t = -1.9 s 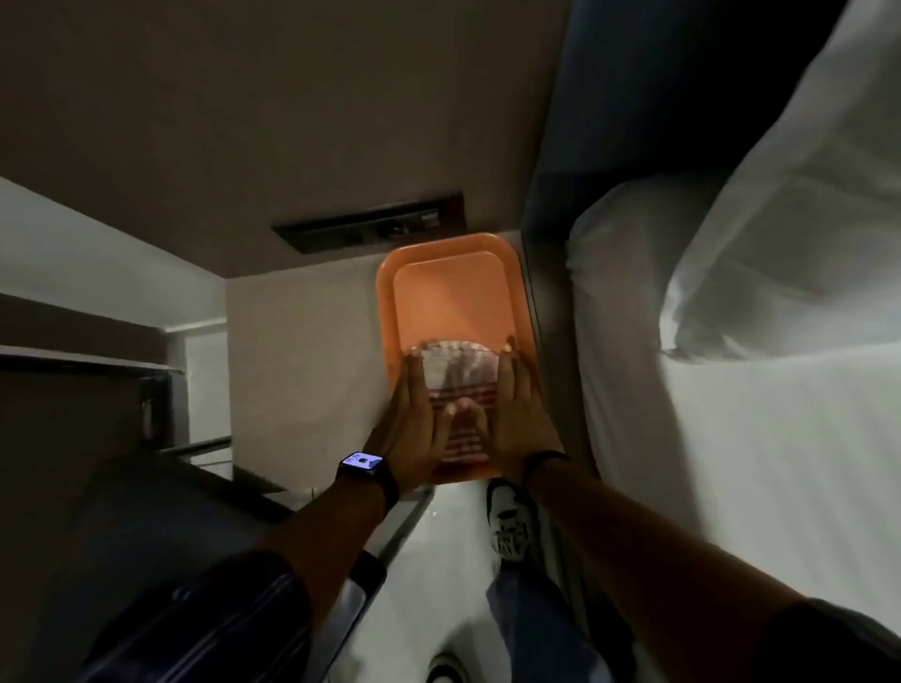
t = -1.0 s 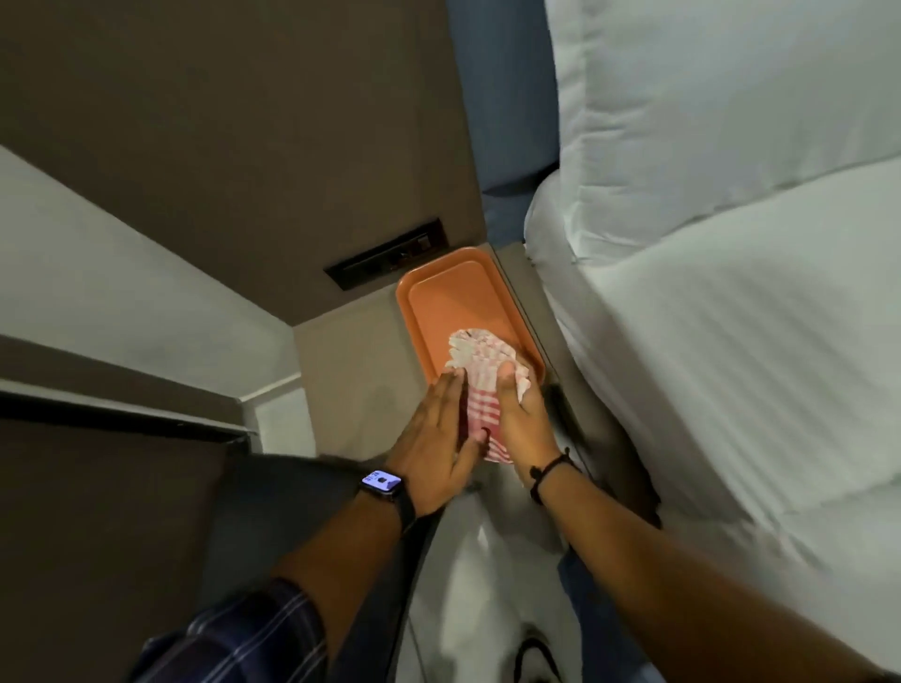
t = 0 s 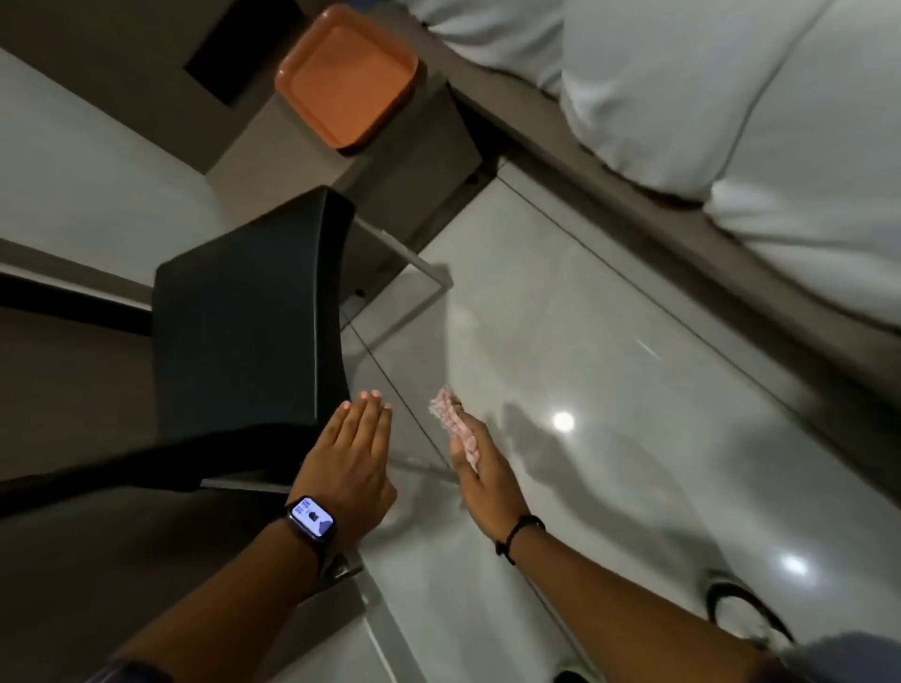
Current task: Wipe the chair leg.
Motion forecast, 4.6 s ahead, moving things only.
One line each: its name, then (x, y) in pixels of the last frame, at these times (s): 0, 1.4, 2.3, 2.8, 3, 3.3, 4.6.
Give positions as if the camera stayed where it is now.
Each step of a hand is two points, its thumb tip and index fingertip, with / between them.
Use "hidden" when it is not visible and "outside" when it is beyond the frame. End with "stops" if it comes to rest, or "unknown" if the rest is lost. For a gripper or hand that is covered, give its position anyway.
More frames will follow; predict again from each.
red and white checked rag: (453, 421) (464, 474) (458, 474) (457, 473) (458, 471) (428, 449) (442, 445)
left hand: (388, 477)/(383, 407) (395, 461)/(377, 415) (397, 473)/(401, 421) (404, 468)/(403, 417) (392, 461)/(394, 410) (392, 456)/(395, 406) (391, 452)/(397, 404)
right hand: (449, 436)/(452, 401) (453, 459)/(430, 454) (449, 449)/(424, 466) (447, 460)/(438, 458) (455, 457)/(437, 460) (400, 444)/(397, 433) (419, 444)/(416, 423)

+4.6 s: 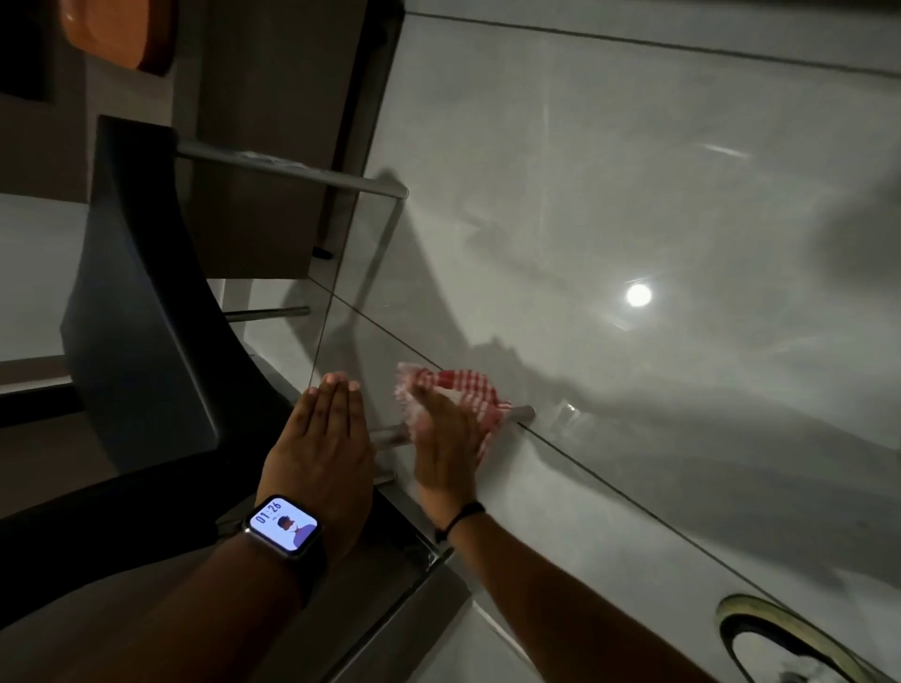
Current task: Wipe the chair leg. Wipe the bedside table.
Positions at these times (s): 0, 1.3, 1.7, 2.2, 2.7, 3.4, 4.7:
red and white checked rag: (456, 399) (487, 401) (482, 396) (381, 235) (195, 83) (255, 138) (298, 141)
left hand: (369, 445)/(352, 376) (367, 440)/(347, 373) (378, 438)/(356, 373) (256, 224)/(215, 147) (92, 60)/(89, 44) (157, 106)/(152, 95) (153, 90)/(145, 86)
right hand: (423, 410)/(411, 384) (466, 390)/(451, 413) (461, 400)/(452, 409) (415, 221)/(385, 241) (181, 87)/(185, 108) (243, 139)/(249, 142) (276, 138)/(294, 156)

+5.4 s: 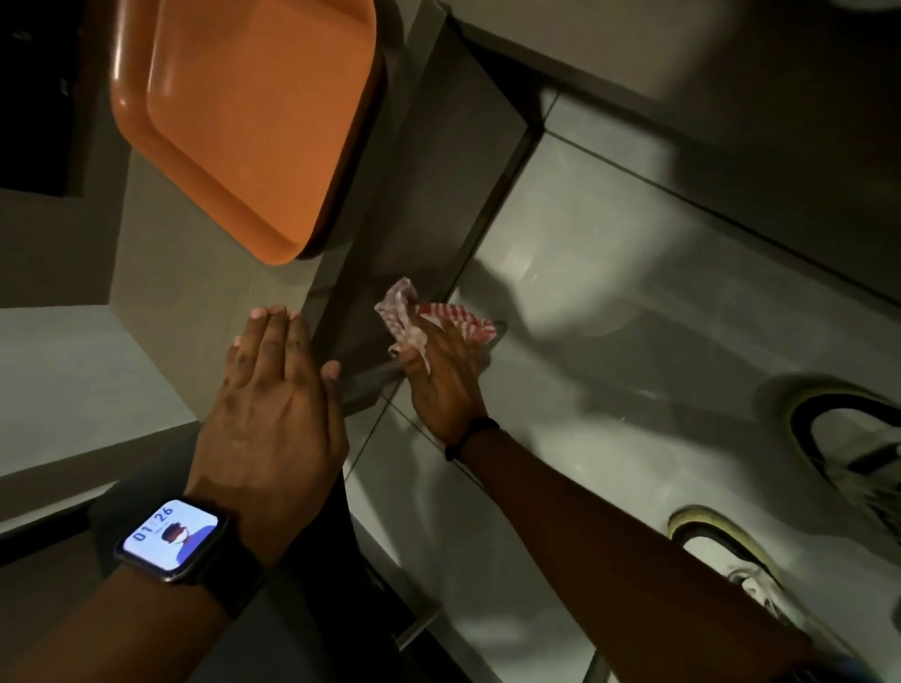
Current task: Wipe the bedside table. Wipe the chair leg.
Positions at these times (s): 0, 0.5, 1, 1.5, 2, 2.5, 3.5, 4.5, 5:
red and white checked rag: (429, 321) (371, 342) (396, 339) (454, 326) (402, 404) (455, 344) (424, 331) outside (603, 648)
left hand: (335, 364)/(294, 314) (331, 362)/(292, 316) (331, 367)/(294, 325) (330, 364)/(290, 317) (327, 362)/(285, 313) (331, 360)/(291, 310) (323, 360)/(281, 312) outside outside
right hand: (406, 338)/(405, 318) (385, 336)/(369, 295) (356, 368)/(327, 338) (458, 322)/(440, 335) (352, 345)/(365, 372) (452, 330)/(453, 354) (444, 320)/(423, 325) outside (591, 673)/(578, 645)

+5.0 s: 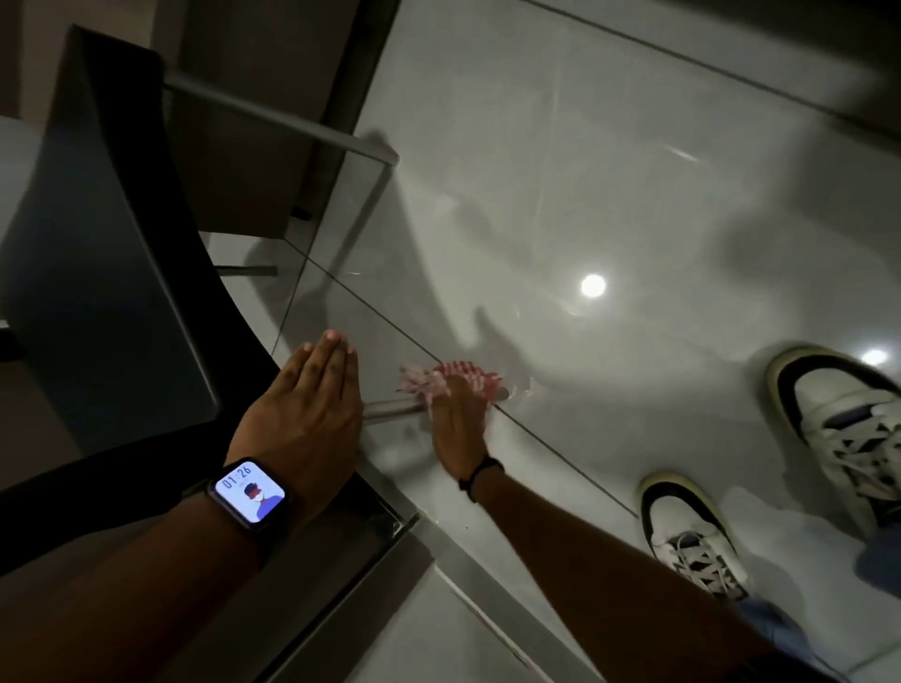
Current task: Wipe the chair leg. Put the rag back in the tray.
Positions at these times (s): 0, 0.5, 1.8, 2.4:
red and white checked rag: (453, 382) (468, 386) (276, 181) outside
left hand: (349, 418)/(337, 358) (370, 411)/(356, 355) (72, 61)/(147, 73) outside
right hand: (434, 387)/(439, 393) (465, 380)/(452, 398) (308, 101)/(280, 152) unknown

